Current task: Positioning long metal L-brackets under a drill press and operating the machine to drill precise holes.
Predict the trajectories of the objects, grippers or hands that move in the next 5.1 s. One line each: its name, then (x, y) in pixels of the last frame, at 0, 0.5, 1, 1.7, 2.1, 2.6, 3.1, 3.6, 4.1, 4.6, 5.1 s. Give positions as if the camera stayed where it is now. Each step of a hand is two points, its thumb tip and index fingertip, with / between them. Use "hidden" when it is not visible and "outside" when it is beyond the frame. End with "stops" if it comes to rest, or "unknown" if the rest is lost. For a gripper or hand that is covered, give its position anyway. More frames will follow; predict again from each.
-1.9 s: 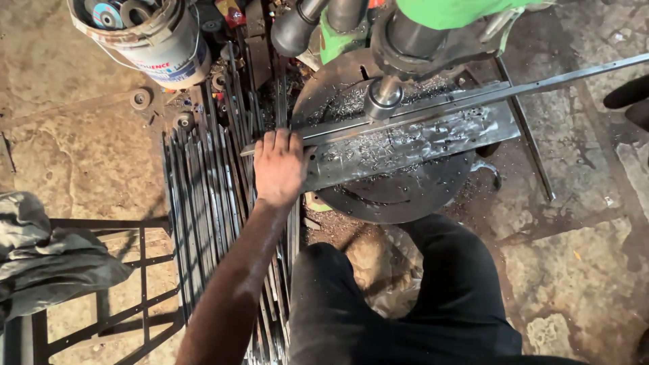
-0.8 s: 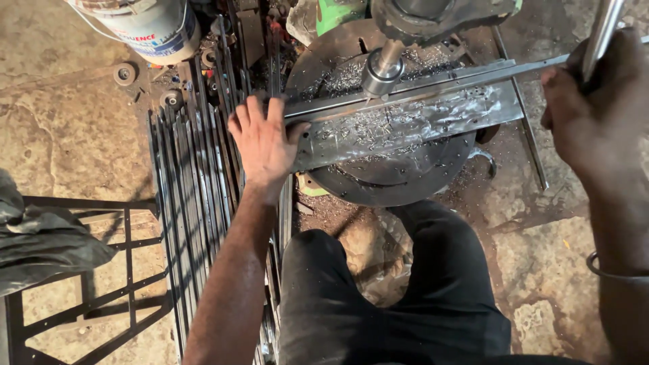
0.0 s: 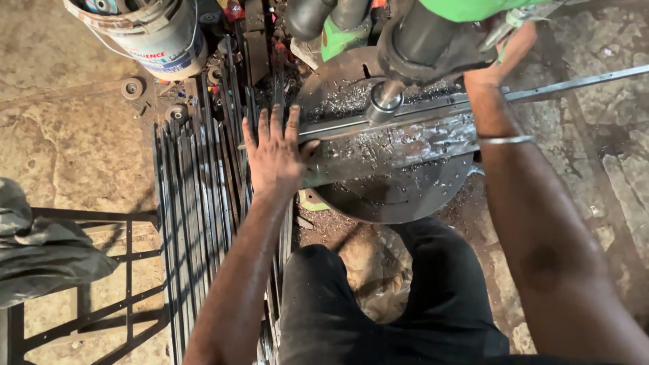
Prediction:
long metal L-bracket bar: (451, 108) (455, 107) (458, 108) (470, 104) (475, 117) (535, 206) (12, 178) (101, 346) (135, 224) (150, 209) (145, 200)
chrome drill press feed lever with black grip: (587, 72) (618, 77) outside outside outside outside outside outside (648, 98) (645, 108) (620, 111)
left hand: (319, 140)/(292, 104) (324, 141)/(297, 108) (323, 144)/(297, 111) (332, 160)/(305, 141) (323, 183)/(304, 156) (324, 255)/(309, 239) (351, 279)/(344, 264) (238, 282)/(214, 262) (235, 196)/(229, 180) (236, 192)/(215, 187) (233, 185)/(222, 177)
right hand: (484, 17)/(526, 6) outside outside (583, 158)/(562, 148) (461, 198)/(451, 190) (463, 226)/(448, 213) (295, 319)/(310, 292) (260, 246)/(270, 224) unknown

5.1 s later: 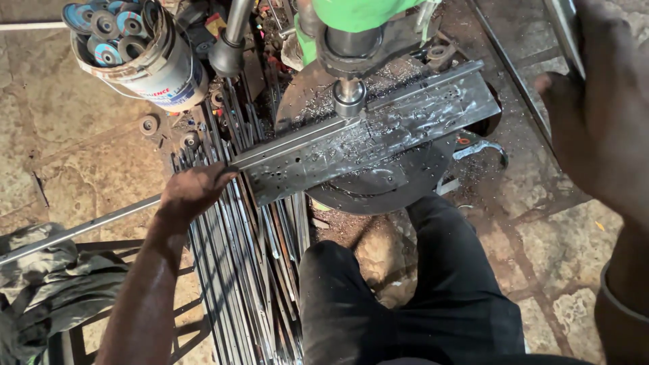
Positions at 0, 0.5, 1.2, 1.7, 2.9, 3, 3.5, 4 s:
long metal L-bracket bar: (157, 201) (159, 200) (158, 198) (153, 200) (160, 176) (158, 179) (151, 196) (146, 195)
chrome drill press feed lever with black grip: (568, 43) (568, 35) (527, 44) (525, 40) hidden hidden (581, 28) (501, 14)
left hand: (233, 179)/(224, 174) (238, 180)/(227, 170) (238, 177)/(226, 170) (227, 183)/(214, 172) (192, 175)/(171, 173) (194, 179)/(172, 177) (192, 190)/(173, 189) (189, 185)/(170, 185)
right hand: (556, 66)/(574, 9) (549, 79)/(576, 65) (503, 73)/(528, 74) (507, 73)/(521, 70) outside outside outside (486, 53)/(511, 54)

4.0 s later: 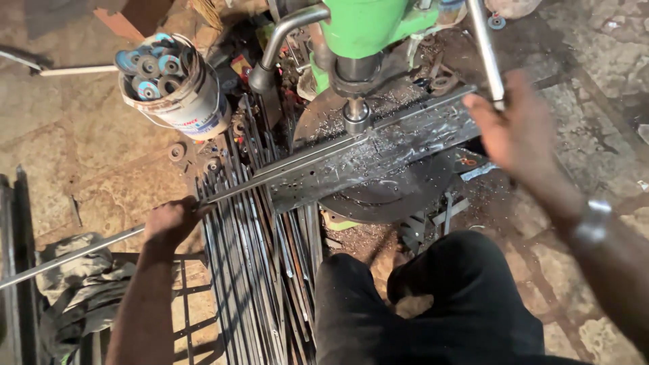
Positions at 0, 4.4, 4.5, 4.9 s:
left hand: (211, 209)/(193, 209) outside outside outside

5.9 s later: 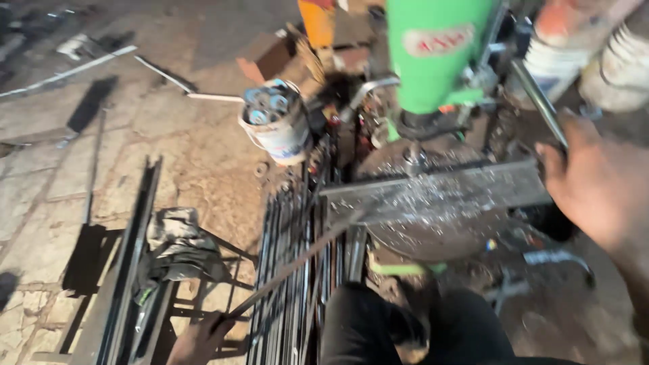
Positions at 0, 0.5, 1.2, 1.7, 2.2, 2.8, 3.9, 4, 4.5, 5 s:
long metal L-bracket bar: (238, 309) (257, 246) (262, 219) (263, 218) (261, 206) (261, 204) (256, 213) stops
chrome drill press feed lever with black grip: (540, 103) (568, 110) (575, 142) (588, 158) (578, 156) (577, 158) (563, 161) (558, 162) (573, 161) (590, 160)
left hand: (228, 320)/(226, 317) (273, 246)/(263, 246) (298, 218)/(296, 224) (300, 217)/(291, 219) (298, 206)/(290, 207) (297, 206)/(298, 199) (298, 209)/(295, 211) (298, 210)/(294, 212) (296, 215)/(287, 208) (299, 209)/(293, 211)
right hand: (543, 147)/(565, 122) (555, 148)/(573, 130) (541, 151)/(559, 130) (549, 159)/(562, 140) (539, 152)/(548, 129) (537, 150)/(545, 121) (520, 165)/(538, 152) (520, 167)/(536, 162) (529, 173)/(547, 171) (539, 171)/(564, 176)

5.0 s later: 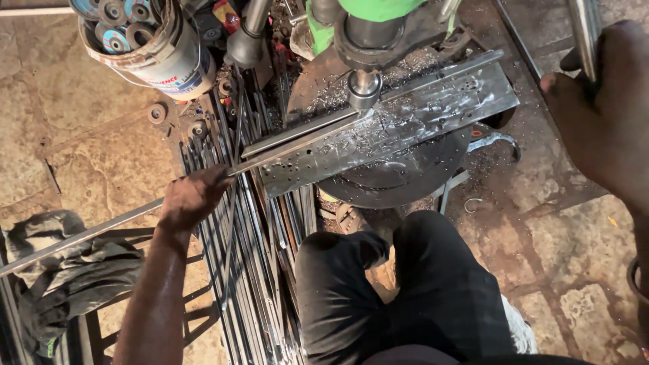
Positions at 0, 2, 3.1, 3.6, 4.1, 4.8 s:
chrome drill press feed lever with black grip: (585, 41) (616, 20) (574, 17) (577, 20) (580, 14) (568, 8)
left hand: (230, 179)/(223, 178) (231, 175)/(216, 175) (222, 161)/(208, 190) (224, 160)/(210, 189) (228, 159)/(212, 186) (234, 178)/(220, 185)

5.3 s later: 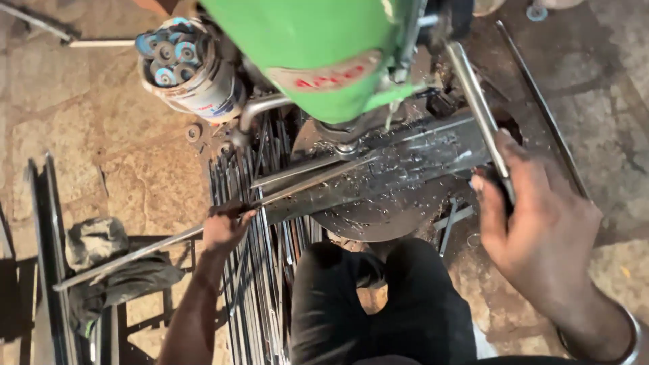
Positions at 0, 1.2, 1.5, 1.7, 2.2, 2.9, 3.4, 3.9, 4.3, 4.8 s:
long metal L-bracket bar: (215, 224) (195, 220) (208, 198) (208, 195) (221, 189) (217, 193) (218, 197) (217, 201) (217, 199) (216, 195)
chrome drill press feed lever with black grip: (483, 117) (542, 94) (530, 104) (524, 105) (510, 98) (508, 104) (565, 104) (568, 100) (554, 97) (516, 95)
left hand: (252, 210)/(246, 209) (238, 209)/(237, 204) (259, 190)/(234, 172) (260, 188)/(234, 159) (269, 180)/(244, 154) (274, 179)/(252, 181) (279, 185)/(255, 193) (279, 188)/(254, 194) (280, 188)/(252, 212) (279, 181)/(257, 180)
right hand: (480, 177)/(503, 137) (521, 137)/(536, 130) (508, 138)/(515, 121) (507, 134)/(512, 119) (501, 127)/(508, 104) (481, 133)/(499, 94) (507, 147)/(528, 120) (498, 146)/(519, 132) (493, 138)/(512, 132) (473, 122)/(491, 121)

